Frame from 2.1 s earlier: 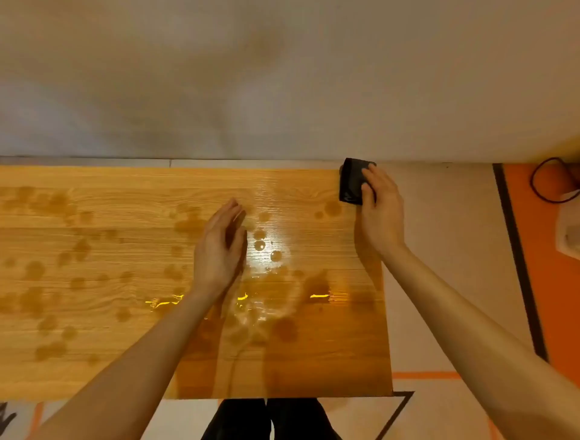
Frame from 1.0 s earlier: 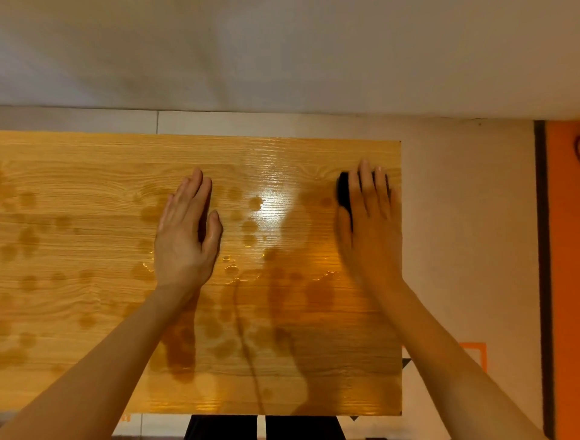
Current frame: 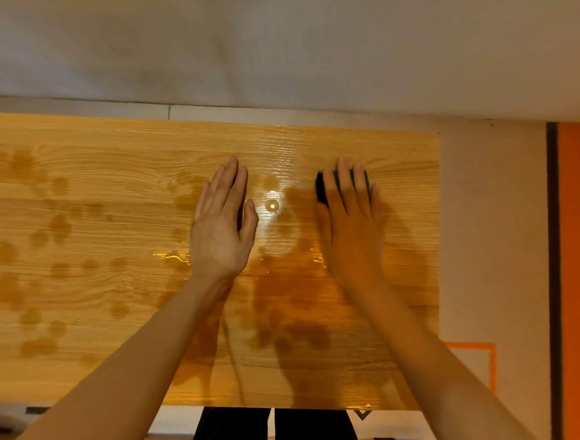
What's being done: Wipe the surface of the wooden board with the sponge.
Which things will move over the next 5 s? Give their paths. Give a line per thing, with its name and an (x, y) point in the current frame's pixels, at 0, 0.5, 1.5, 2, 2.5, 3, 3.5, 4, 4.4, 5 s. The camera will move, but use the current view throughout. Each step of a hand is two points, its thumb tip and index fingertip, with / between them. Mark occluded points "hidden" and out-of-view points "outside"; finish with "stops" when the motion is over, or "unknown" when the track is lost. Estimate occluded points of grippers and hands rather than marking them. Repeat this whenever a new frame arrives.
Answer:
dark gray folded sponge cloth: (343, 192) (393, 179) (420, 243) (425, 262) (418, 285) (337, 330) (307, 336) (316, 337) (363, 347) (417, 355)
left hand: (246, 200)/(238, 165) (246, 198)/(236, 164) (243, 196)/(235, 163) (245, 226)/(238, 188) (246, 281)/(238, 241) (245, 278)/(236, 240) (245, 278)/(235, 239) (245, 278)/(237, 240) (261, 286)/(237, 241) (262, 285)/(238, 237)
right hand: (324, 204)/(333, 170) (374, 187)/(395, 157) (405, 244)/(432, 220) (413, 262)/(431, 236) (402, 286)/(427, 259) (316, 335)/(329, 300) (287, 346)/(301, 311) (293, 352)/(311, 313) (343, 355)/(357, 319) (400, 361)/(414, 324)

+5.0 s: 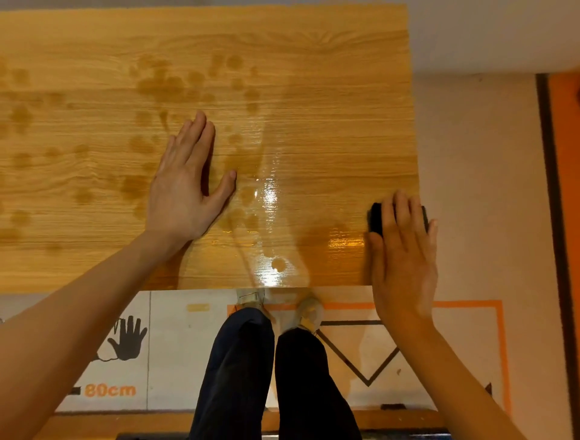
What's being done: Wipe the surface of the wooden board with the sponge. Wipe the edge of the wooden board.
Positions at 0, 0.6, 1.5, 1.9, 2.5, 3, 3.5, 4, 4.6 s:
dark gray folded sponge cloth: (397, 225) (357, 221) (384, 256) (322, 263) (369, 273) (357, 271) (334, 269) (432, 266) (408, 131)
left hand: (231, 165)/(203, 117) (230, 166)/(202, 118) (223, 216)/(215, 175) (225, 216)/(217, 175) (222, 216)/(217, 176) (223, 215)/(217, 175) (226, 218)/(221, 177) (354, 156)/(346, 117) (348, 149)/(343, 113)
right hand: (379, 230)/(393, 197) (334, 230)/(357, 190) (376, 256)/(391, 224) (313, 271)/(317, 236) (359, 284)/(365, 253) (371, 279)/(351, 254) (344, 278)/(324, 252) (436, 261)/(428, 234) (417, 121)/(407, 105)

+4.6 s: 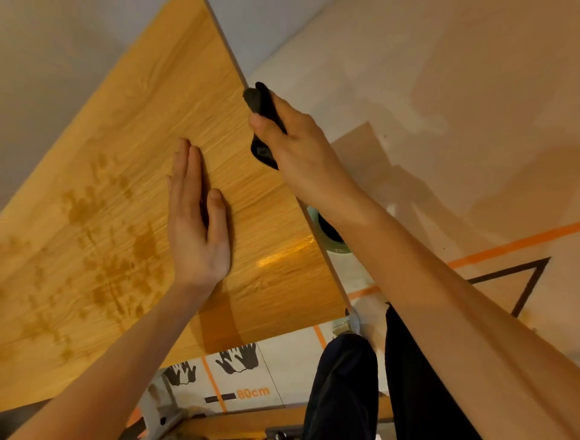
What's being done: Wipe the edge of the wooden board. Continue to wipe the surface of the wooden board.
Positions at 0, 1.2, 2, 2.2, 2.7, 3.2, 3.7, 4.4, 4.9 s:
dark gray folded sponge cloth: (266, 125) (226, 46) outside outside (123, 36) (101, 85) (94, 81) (98, 99) (101, 148)
left hand: (213, 186)/(192, 152) (212, 188)/(192, 146) (108, 160)/(92, 130) (109, 160)/(94, 131) (110, 157)/(91, 127) (96, 176)/(76, 147) (75, 244)/(57, 222) (74, 243)/(57, 221) (71, 241)/(52, 218)
right hand: (255, 115)/(250, 94) (215, 34)/(221, 22) outside outside (73, 68)/(99, 78) (72, 76)/(113, 87) (75, 71)/(111, 87) (85, 101)/(76, 76) (100, 170)/(96, 145)

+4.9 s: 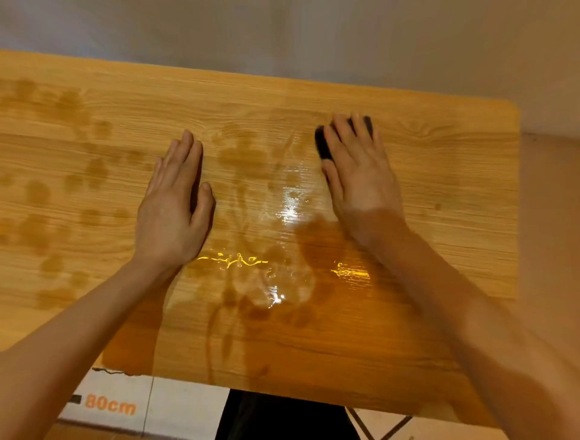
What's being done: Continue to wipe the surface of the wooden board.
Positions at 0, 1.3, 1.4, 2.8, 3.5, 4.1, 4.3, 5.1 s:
dark gray folded sponge cloth: (344, 141) (266, 135) (249, 187) (280, 239) (465, 277) (370, 249) (238, 275) (271, 194)
left hand: (203, 181)/(192, 139) (202, 183)/(191, 141) (202, 182)/(190, 139) (200, 183)/(190, 141) (199, 180)/(188, 137) (159, 274)/(156, 228) stops
right hand: (329, 157)/(331, 128) (252, 152)/(254, 116) (235, 212)/(230, 172) (255, 260)/(264, 214) (446, 279)/(482, 245) (346, 246)/(374, 213) (218, 299)/(220, 256) (254, 206)/(259, 168)

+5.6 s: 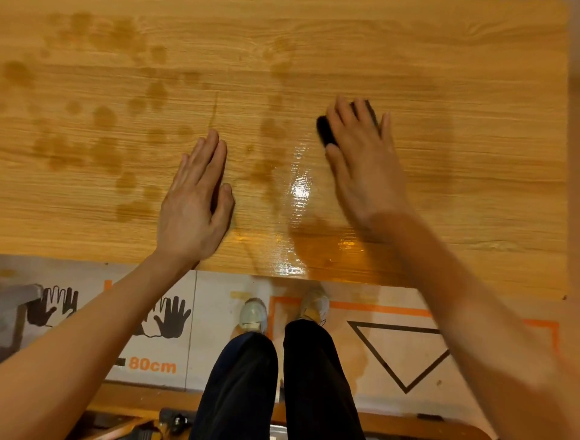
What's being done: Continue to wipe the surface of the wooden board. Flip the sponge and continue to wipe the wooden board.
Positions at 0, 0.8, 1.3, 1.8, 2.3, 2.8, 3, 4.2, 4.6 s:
dark gray folded sponge cloth: (347, 127) (421, 232) (385, 246) (343, 255) (297, 260) (313, 259) (311, 261) (323, 262) (319, 268)
left hand: (225, 180)/(218, 139) (222, 178)/(214, 138) (221, 177)/(214, 136) (221, 177)/(215, 137) (217, 184)/(216, 142) (163, 209)/(159, 169) (164, 210)/(159, 170) (157, 209)/(157, 170) (158, 209)/(156, 169)
right hand: (334, 144)/(337, 108) (405, 231)/(424, 198) (370, 246)/(389, 215) (334, 257)/(341, 225) (308, 270)/(306, 234) (316, 284)/(347, 243) (347, 269)/(343, 261) (310, 270)/(309, 244) (311, 275)/(312, 247)

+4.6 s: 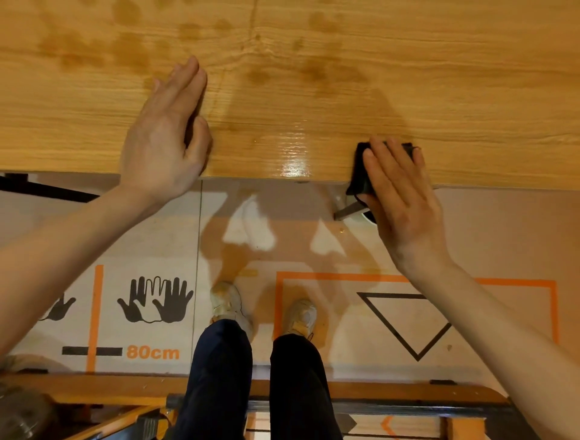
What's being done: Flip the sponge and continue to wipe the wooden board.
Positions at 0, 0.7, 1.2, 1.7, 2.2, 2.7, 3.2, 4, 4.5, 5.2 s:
dark gray folded sponge cloth: (381, 171) (331, 161) (335, 81) (288, 99) (237, 131) (194, 147) (177, 129) (239, 62) (225, 52) (249, 29)
left hand: (197, 110)/(193, 66) (106, 76)/(101, 35) (110, 76)/(101, 31) (110, 75)/(103, 35) (114, 79)/(103, 34) (111, 76)/(100, 32) (112, 78)/(102, 32) (116, 82)/(106, 35) (114, 75)/(109, 33) (120, 5)/outside
right hand: (370, 183)/(374, 146) (308, 172)/(320, 131) (305, 83)/(325, 54) (258, 102)/(274, 69) (212, 132)/(219, 99) (173, 152)/(178, 117) (154, 136)/(161, 102) (221, 72)/(227, 39) (209, 68)/(202, 28) (234, 54)/(223, 11)

